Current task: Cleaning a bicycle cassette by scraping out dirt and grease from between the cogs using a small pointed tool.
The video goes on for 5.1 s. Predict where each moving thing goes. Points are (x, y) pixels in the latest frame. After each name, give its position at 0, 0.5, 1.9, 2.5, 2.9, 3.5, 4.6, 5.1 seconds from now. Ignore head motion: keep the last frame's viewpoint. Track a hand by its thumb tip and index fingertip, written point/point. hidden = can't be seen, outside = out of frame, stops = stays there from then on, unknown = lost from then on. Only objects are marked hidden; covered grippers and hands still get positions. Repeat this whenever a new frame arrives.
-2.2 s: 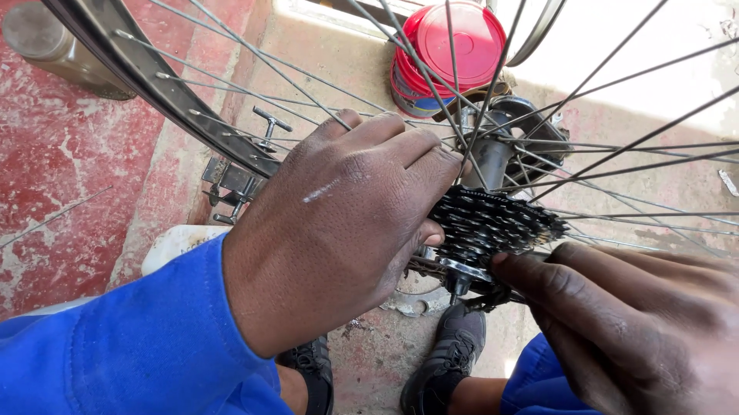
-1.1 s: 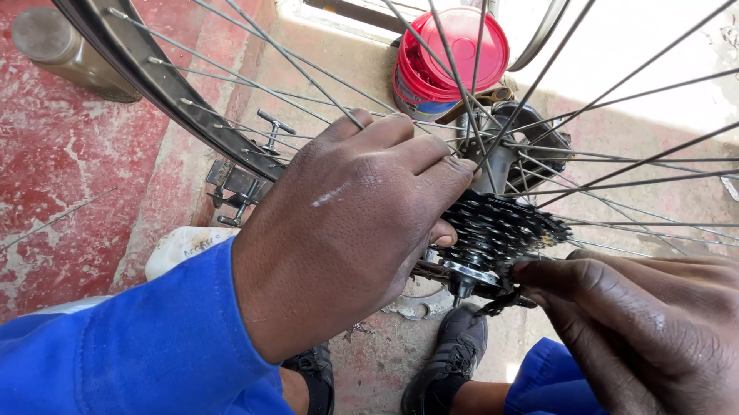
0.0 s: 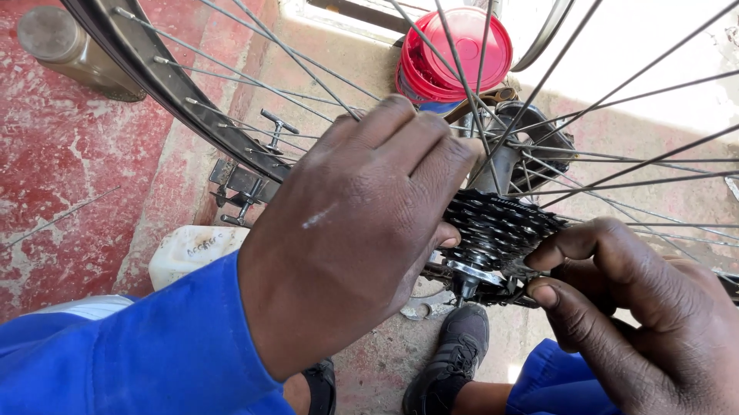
bicycle wheel with black cassette: (491, 207) (481, 195) (481, 195) (481, 195) (481, 195) (481, 195) (483, 205) (489, 207)
small dark scraping tool: (520, 273) (533, 297) (530, 314) (543, 314) (549, 329) (520, 305) (505, 255) (522, 254)
left hand: (445, 234)/(476, 155) (518, 298)/(509, 277) (517, 325)/(504, 312) (513, 306)/(505, 302) (515, 326)/(520, 317) (503, 322)/(497, 322) (455, 288)/(500, 172) (440, 295)/(511, 169)
right hand: (542, 295)/(543, 288) (543, 318)/(551, 302) (532, 337)/(536, 324) (565, 336)/(552, 308) (553, 353)/(546, 325) (541, 335)/(520, 306) (543, 293)/(520, 251) (545, 282)/(531, 254)

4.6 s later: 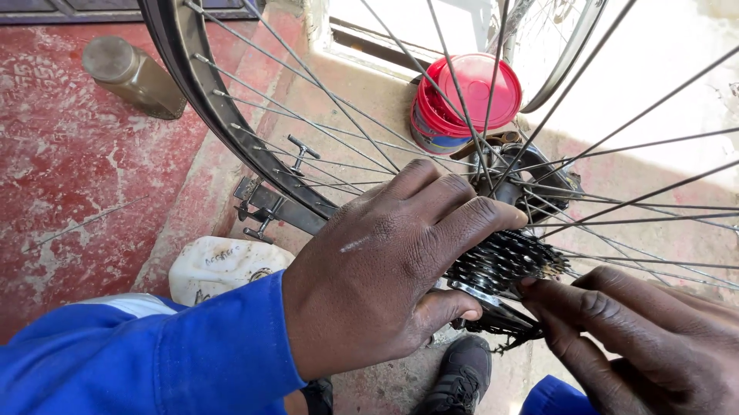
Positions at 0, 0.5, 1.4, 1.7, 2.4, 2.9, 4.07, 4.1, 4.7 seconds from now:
small dark scraping tool: (520, 288) (536, 289) (532, 291) (533, 291) (531, 295) (528, 322) (531, 326) (531, 328) (528, 340)
left hand: (474, 316)/(522, 216) (458, 321)/(531, 214) (466, 317)/(536, 218) (467, 316)/(533, 217) (467, 317)/(518, 221) (528, 343)/(525, 290) (509, 336)/(499, 326) (510, 337)/(501, 326) (507, 349)/(512, 349)
right hand: (554, 328)/(534, 286) (556, 317)/(545, 290) (537, 344)/(512, 286) (539, 337)/(516, 292) (520, 390)/(534, 315) (559, 347)/(547, 337) (548, 351)/(544, 335) (547, 353)/(542, 336) (506, 375)/(528, 331)

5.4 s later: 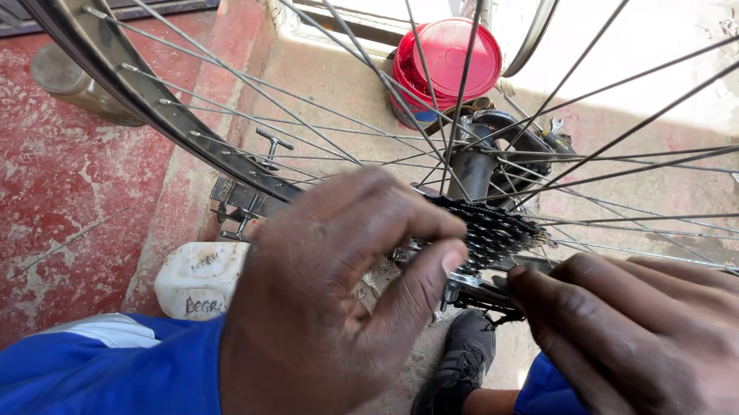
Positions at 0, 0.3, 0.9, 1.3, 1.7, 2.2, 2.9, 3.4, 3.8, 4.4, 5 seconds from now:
small dark scraping tool: (503, 282) (497, 281) (507, 282) (498, 285) (499, 287) (507, 289) (515, 290) (505, 294) (500, 287) (500, 288) (499, 307)
left hand: (449, 260)/(452, 250) (446, 263)/(455, 228) (428, 235)/(403, 228) (431, 242)/(408, 219) (409, 219)/(408, 209) (411, 218)/(404, 211) (405, 220)/(399, 212) (404, 221)/(395, 217) (396, 223)/(388, 221) (395, 230)/(381, 233) (470, 318)/(479, 301)
right hand: (513, 350)/(518, 278) (527, 312)/(513, 288) (529, 307)/(524, 296) (528, 307)/(513, 298) (531, 308)/(513, 303) (535, 303)/(522, 307) (539, 308)/(524, 312) (527, 319)/(504, 299) (526, 316)/(521, 301) (534, 308)/(511, 301) (524, 324)/(517, 311)

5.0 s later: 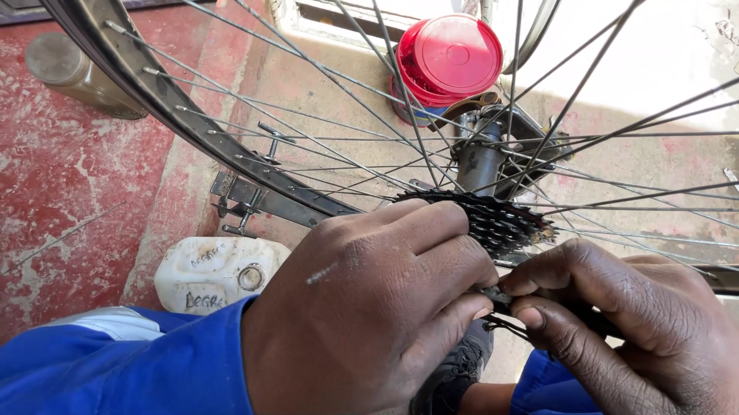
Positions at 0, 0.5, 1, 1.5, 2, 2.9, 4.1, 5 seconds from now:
small dark scraping tool: (500, 296) (503, 298) (517, 306) (506, 297) (508, 293) (492, 321) (504, 274) (500, 273)
left hand: (473, 306)/(482, 289) (470, 321)/(456, 305) (476, 323)/(472, 312) (460, 300)/(459, 309) (468, 311)/(459, 299) (487, 361)/(467, 359) (449, 276)/(437, 247) (454, 276)/(455, 192)
right hand: (523, 315)/(516, 302) (523, 327)/(507, 300) (528, 337)/(522, 296) (529, 318)/(516, 288) (527, 317)/(506, 282) (501, 365)/(507, 335) (545, 299)/(520, 273) (559, 306)/(505, 276)

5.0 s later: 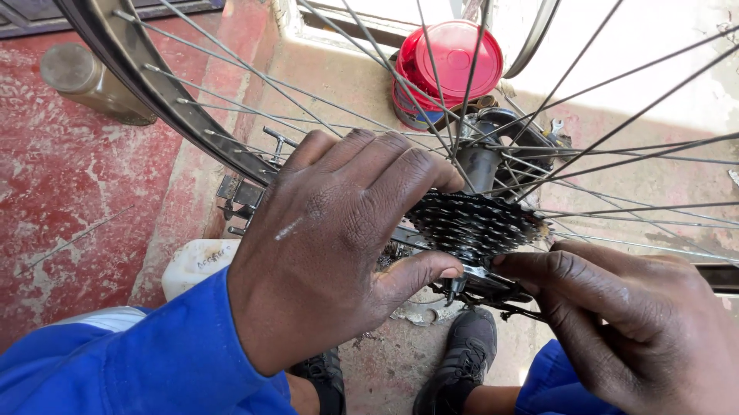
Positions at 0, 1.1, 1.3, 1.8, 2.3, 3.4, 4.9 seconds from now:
small dark scraping tool: (499, 271) (494, 265) (497, 266) (492, 281) (495, 292) (494, 269) (501, 273)
left hand: (452, 272)/(450, 190) (450, 259)/(404, 192) (454, 268)/(462, 220) (461, 294)/(453, 280) (467, 304)/(460, 291) (450, 250)/(452, 175) (431, 222)/(417, 203)
right hand: (558, 303)/(504, 274) (527, 283)/(509, 263) (521, 285)/(508, 270) (522, 305)/(509, 281) (523, 317)/(511, 292) (527, 310)/(501, 261) (552, 311)/(517, 271)

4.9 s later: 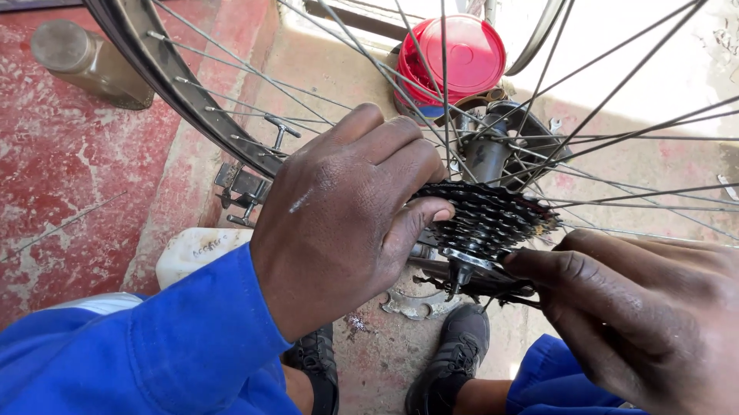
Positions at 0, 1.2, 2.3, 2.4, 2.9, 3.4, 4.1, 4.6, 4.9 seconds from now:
small dark scraping tool: (503, 264) (514, 245) (500, 267) (500, 266) (502, 265) (505, 263) (521, 259) (522, 317) (498, 311)
left hand: (438, 210)/(426, 190) (445, 222)/(429, 182) (466, 241)/(470, 222) (474, 265)/(487, 232) (471, 274)/(462, 265) (485, 266)/(485, 255) (497, 301)/(518, 256) (506, 319)/(502, 313) (480, 317)/(473, 307)
right hand: (553, 302)/(520, 262) (536, 298)/(493, 255) (528, 282)/(520, 273) (526, 284)/(519, 275) (526, 291)/(514, 261) (529, 288)/(513, 272) (529, 286)/(523, 268) (529, 340)/(537, 330) (508, 341)/(518, 319)

